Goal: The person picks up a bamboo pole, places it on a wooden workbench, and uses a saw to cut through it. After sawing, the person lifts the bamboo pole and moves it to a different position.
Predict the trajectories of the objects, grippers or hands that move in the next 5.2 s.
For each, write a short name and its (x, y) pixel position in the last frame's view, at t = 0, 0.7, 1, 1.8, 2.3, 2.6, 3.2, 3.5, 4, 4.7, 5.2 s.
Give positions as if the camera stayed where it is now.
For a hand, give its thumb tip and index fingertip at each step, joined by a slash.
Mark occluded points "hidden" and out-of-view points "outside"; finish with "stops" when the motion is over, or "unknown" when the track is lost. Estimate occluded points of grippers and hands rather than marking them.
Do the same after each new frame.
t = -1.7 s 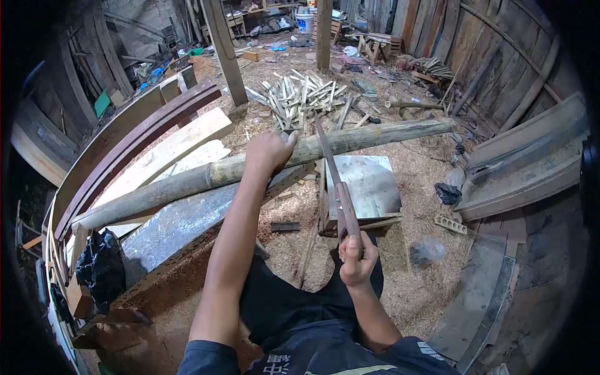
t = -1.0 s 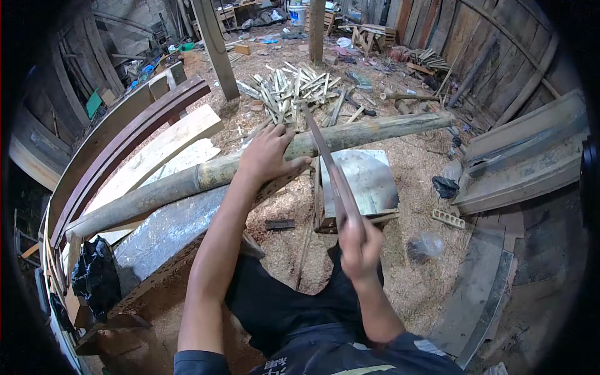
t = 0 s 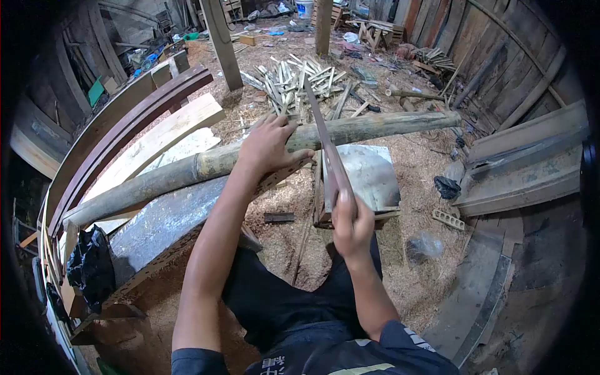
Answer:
hand saw with wooden handle: (330, 150) (330, 159) (335, 189) (334, 184) (333, 180) (328, 158) (336, 186) (332, 184) (335, 181) (331, 164) (333, 179)
right hand: (344, 194)/(336, 209) (346, 208)/(339, 220) (348, 254)/(341, 257) (345, 251)/(338, 252) (349, 244)/(338, 248) (349, 219)/(337, 231) (354, 247)/(341, 253) (348, 254)/(336, 253) (352, 250)/(340, 247) (356, 219)/(344, 231) (355, 240)/(341, 245)

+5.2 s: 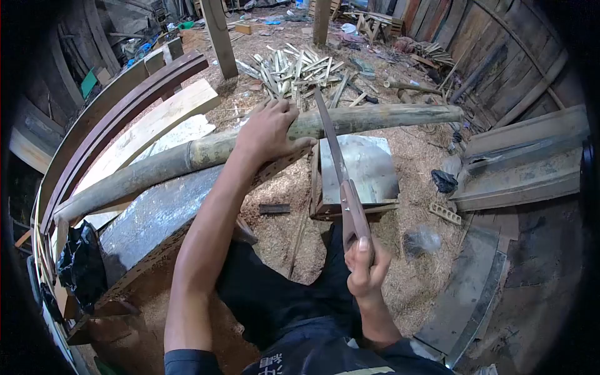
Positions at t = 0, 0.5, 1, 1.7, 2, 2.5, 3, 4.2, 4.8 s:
hand saw with wooden handle: (340, 169) (345, 172) (334, 131) (341, 177) (333, 137) (338, 162) (339, 170) (337, 160) (341, 167)
right hand: (365, 235)/(348, 241) (367, 239)/(351, 248) (353, 169)/(341, 187) (359, 252)/(347, 256) (351, 187)/(341, 203) (355, 232)/(341, 233) (357, 246)/(342, 242) (355, 226)/(344, 230) (362, 234)/(346, 241)

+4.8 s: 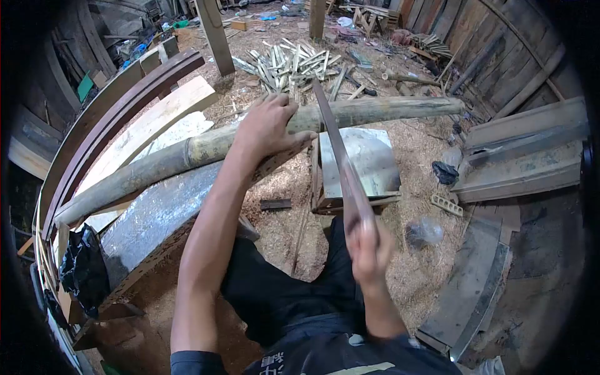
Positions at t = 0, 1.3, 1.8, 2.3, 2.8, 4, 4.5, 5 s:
hand saw with wooden handle: (342, 159) (336, 168) (334, 139) (330, 101) (321, 90) (350, 155) (331, 116) (324, 100)
long bamboo pole: (261, 132) (269, 121) (270, 113) (271, 115) (270, 116) (269, 120) stops
left hand: (312, 136)/(291, 110) (277, 104)/(261, 92) (286, 103)/(280, 89) (283, 108)/(278, 102) (286, 109)/(277, 102) (282, 114)/(276, 104) stops
right hand: (366, 227)/(349, 235) (354, 208)/(355, 239) (356, 166)/(358, 202) (351, 123)/(359, 160) (345, 114)/(349, 152) (380, 189)/(384, 239) (354, 142)/(358, 182) (346, 125)/(351, 164)

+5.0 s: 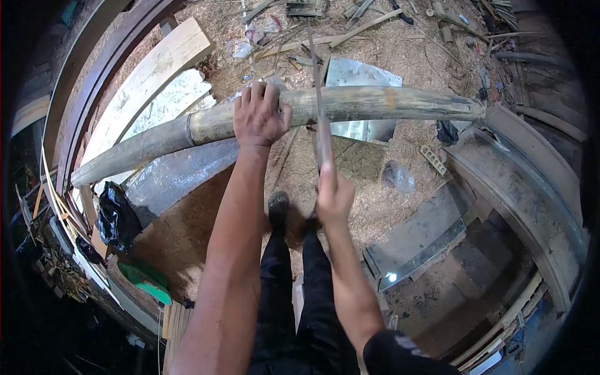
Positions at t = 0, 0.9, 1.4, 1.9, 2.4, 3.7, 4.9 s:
hand saw with wooden handle: (322, 114) (322, 112) (321, 118) (323, 130) (323, 168) (322, 145) (322, 111)
right hand: (327, 166)/(322, 191) (325, 175)/(322, 197) (324, 179)/(322, 203) (327, 184)/(320, 207) (325, 219)/(318, 238) (322, 204)/(317, 223) (327, 160)/(320, 187)

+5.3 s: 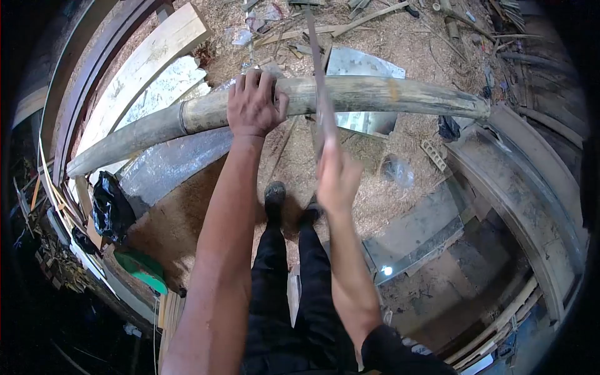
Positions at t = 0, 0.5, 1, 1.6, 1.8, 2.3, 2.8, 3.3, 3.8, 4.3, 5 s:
hand saw with wooden handle: (322, 94) (356, 63) (321, 154) (322, 136) (321, 103) (323, 112) (323, 127) (324, 130) (327, 148) (329, 155) (322, 89)
right hand: (331, 143)/(320, 172) (343, 128)/(349, 140) (310, 218)/(314, 230) (312, 199)/(311, 211) (317, 159)/(319, 184) (317, 174)/(317, 190) (310, 190)/(314, 203) (316, 198)/(318, 215) (318, 210)/(318, 220) (322, 226)/(318, 226) (321, 140)/(323, 168)

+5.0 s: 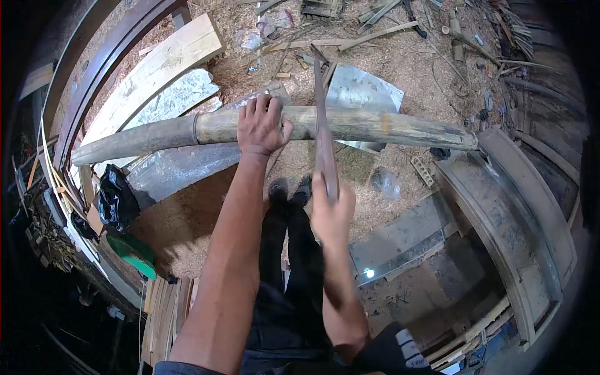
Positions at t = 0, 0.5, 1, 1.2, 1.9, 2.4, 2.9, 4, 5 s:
hand saw with wooden handle: (322, 129) (321, 151) (324, 166) (319, 112) (325, 142) (319, 154) (321, 154) (315, 77) (317, 97)
left hand: (284, 117)/(278, 103) (284, 119)/(278, 107) (284, 116)/(278, 104) (284, 118)/(277, 106) (284, 117)/(278, 104) (278, 96)/(263, 84) stops
right hand: (316, 174)/(316, 194) (309, 200)/(311, 214) (316, 213)/(316, 229) (311, 157)/(313, 176) (314, 191)/(317, 213) (320, 206)/(312, 230) (324, 210)/(309, 240) (324, 108)/(318, 145) (335, 124)/(320, 167)

